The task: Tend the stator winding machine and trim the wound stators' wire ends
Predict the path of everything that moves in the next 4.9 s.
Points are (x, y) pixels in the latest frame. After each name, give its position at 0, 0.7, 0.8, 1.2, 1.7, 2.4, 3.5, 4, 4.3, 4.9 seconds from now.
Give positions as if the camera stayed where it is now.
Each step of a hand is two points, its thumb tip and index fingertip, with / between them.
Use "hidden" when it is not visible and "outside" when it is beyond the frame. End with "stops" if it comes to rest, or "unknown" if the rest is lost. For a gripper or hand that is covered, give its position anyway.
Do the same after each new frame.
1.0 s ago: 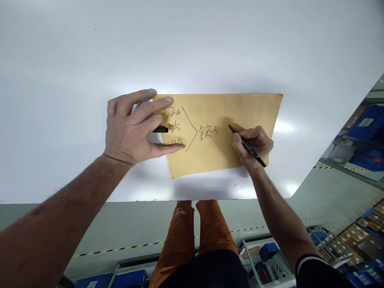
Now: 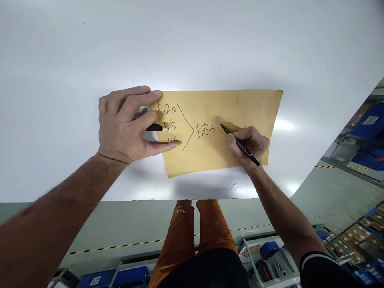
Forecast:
black marker pen: (241, 145) (240, 145) (240, 145) (240, 146) (239, 145) (240, 147) (243, 148) (252, 146) (250, 143) (250, 142)
right hand: (228, 135)/(239, 145) (228, 136)/(238, 145) (229, 136)/(237, 145) (228, 136)/(238, 145) (228, 135)/(238, 144) (228, 137)/(238, 146) (232, 138)/(241, 147) (241, 135)/(249, 143) (239, 134)/(247, 141) (239, 133)/(246, 141)

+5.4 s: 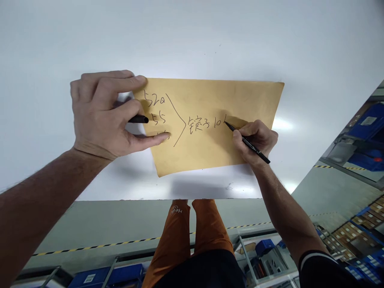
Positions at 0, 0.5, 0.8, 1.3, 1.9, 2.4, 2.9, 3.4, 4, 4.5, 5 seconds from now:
black marker pen: (247, 142) (250, 142) (253, 143) (257, 149) (216, 170) (223, 157) (204, 172) (192, 168) stops
black pen cap: (139, 119) (139, 120) (138, 121) (137, 119) (143, 110) (153, 111) (154, 120) stops
yellow paper envelope: (211, 125) (211, 125) (211, 125) (211, 125) (215, 125) (217, 112) stops
left hand: (162, 139)/(134, 114) (162, 138)/(134, 115) (162, 139)/(133, 117) (162, 138)/(134, 116) (169, 130)/(139, 112) (172, 147)/(155, 116) (169, 143)/(157, 120) (163, 128)/(160, 120) (163, 128)/(159, 122) (166, 133)/(166, 118) (167, 133)/(159, 121)
right hand: (234, 133)/(244, 142) (238, 130)/(247, 140) (241, 130)/(249, 140) (243, 136)/(253, 146) (198, 162)/(208, 166) (207, 149)/(218, 152) (190, 161)/(201, 166) (179, 157)/(190, 165) (180, 157)/(188, 166) (179, 157)/(187, 167) (182, 157)/(191, 168)

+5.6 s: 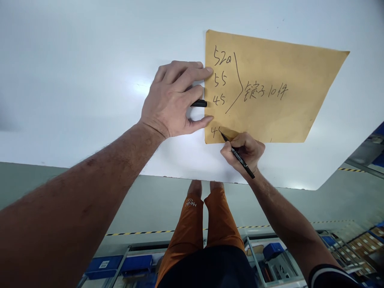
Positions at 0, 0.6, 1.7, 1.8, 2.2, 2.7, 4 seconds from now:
black marker pen: (238, 155) (252, 152) (242, 152) (242, 153) (254, 154) (260, 153) (275, 151)
left hand: (207, 116)/(202, 106) (208, 124)/(206, 102) (206, 125)/(200, 104) (206, 125)/(199, 104) (205, 125)/(199, 103) (203, 124)/(196, 104) (203, 125)/(192, 103)
right hand: (226, 143)/(236, 153) (239, 140)/(247, 148) (231, 141)/(237, 152) (231, 142)/(237, 151) (243, 141)/(253, 151) (247, 139)/(257, 150) (262, 136)/(272, 147)

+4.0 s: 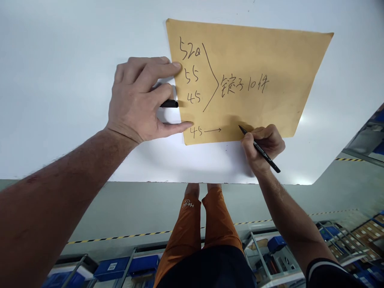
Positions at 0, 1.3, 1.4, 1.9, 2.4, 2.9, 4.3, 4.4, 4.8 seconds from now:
black marker pen: (260, 149) (248, 146) (248, 146) (246, 146) (248, 150) (249, 147) stops
left hand: (186, 125)/(168, 103) (187, 123)/(168, 105) (186, 122)/(167, 105) (187, 124)/(166, 105) (186, 123)/(166, 104) (188, 123)/(162, 105) stops
right hand: (246, 133)/(257, 145) (234, 134)/(243, 143) (234, 134)/(243, 144) (232, 136)/(243, 147) (234, 137)/(245, 148) (234, 135)/(246, 148) (237, 132)/(248, 145) stops

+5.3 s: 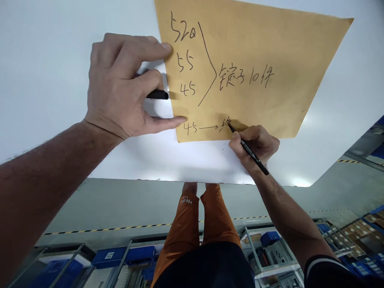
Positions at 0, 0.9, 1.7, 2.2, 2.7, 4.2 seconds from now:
black marker pen: (248, 149) (256, 143) (260, 149) (259, 147) (259, 149) (263, 155)
right hand: (233, 135)/(245, 148) (244, 129)/(251, 142) (244, 133)/(254, 147) (244, 132)/(254, 146) (243, 133)/(253, 146) (246, 137)/(260, 151)

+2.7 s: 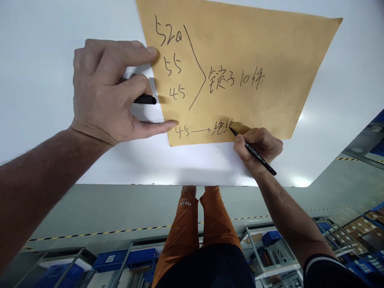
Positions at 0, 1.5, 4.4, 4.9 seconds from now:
black marker pen: (253, 151) (256, 157) (263, 152) (263, 154)
black pen cap: (145, 99) (144, 100) (138, 100) (137, 100)
left hand: (171, 126)/(139, 99) (173, 123)/(135, 101) (164, 129)/(129, 100) (164, 129)/(130, 98)
right hand: (236, 135)/(247, 148) (240, 139)/(253, 153) (245, 136)/(257, 147) (245, 137)/(259, 150)

